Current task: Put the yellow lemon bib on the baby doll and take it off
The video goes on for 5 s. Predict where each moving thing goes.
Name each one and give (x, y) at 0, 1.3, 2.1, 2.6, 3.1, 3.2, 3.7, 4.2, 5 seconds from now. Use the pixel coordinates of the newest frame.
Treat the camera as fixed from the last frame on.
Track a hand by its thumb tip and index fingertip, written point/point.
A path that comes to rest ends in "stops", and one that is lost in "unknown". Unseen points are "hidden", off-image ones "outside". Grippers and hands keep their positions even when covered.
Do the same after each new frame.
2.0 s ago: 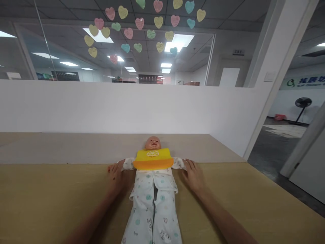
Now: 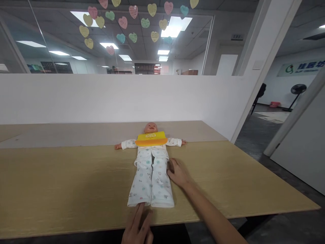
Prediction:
left hand: (146, 227)/(154, 211) (160, 225)/(163, 201) (152, 210)/(151, 201) (155, 202)/(153, 202) (154, 199)/(151, 199) (154, 199)/(151, 198) (154, 199)/(151, 202) (155, 206)/(154, 201) (133, 151)/(135, 152)
right hand: (170, 171)/(168, 161) (171, 171)/(168, 164) (172, 171)/(168, 164) (172, 170)/(168, 165) (172, 170)/(168, 165) (172, 170)/(168, 165) (172, 170)/(168, 165) (171, 170)/(168, 166) (175, 153)/(173, 152)

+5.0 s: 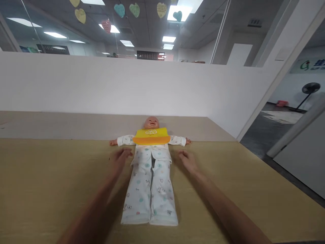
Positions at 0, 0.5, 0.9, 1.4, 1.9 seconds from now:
left hand: (128, 151)/(132, 152) (139, 129)/(138, 129) (142, 127)/(140, 128) (141, 126)/(140, 128) (144, 123)/(147, 126)
right hand: (179, 155)/(176, 154) (165, 130)/(168, 128) (164, 132)/(165, 129) (164, 127)/(164, 128) (163, 124)/(159, 125)

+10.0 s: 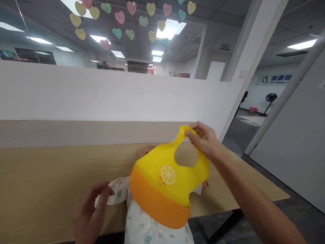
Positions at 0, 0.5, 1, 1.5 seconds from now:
yellow lemon bib: (165, 180) (221, 145) (202, 147) (211, 165)
right hand: (184, 133)/(189, 133) (208, 110)/(217, 108) (224, 128)/(229, 128) (242, 165)/(245, 166)

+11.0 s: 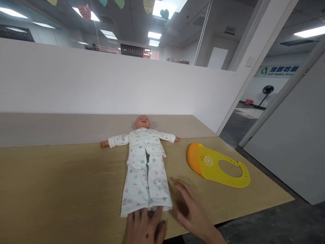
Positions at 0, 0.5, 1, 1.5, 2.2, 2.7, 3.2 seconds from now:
yellow lemon bib: (212, 164) (212, 164) (212, 164) (212, 164) (207, 157) (202, 214) (161, 200)
left hand: (160, 225)/(161, 205) (158, 223)/(156, 208) (155, 223)/(154, 208) (152, 224)/(155, 213) (159, 239)/(161, 217) (146, 242)/(146, 212) unknown
right hand: (177, 208)/(173, 187) (167, 205)/(163, 184) (191, 197)/(191, 178) (254, 197)/(255, 193) (214, 161)/(213, 156) (241, 191)/(218, 175) (196, 173)/(176, 148)

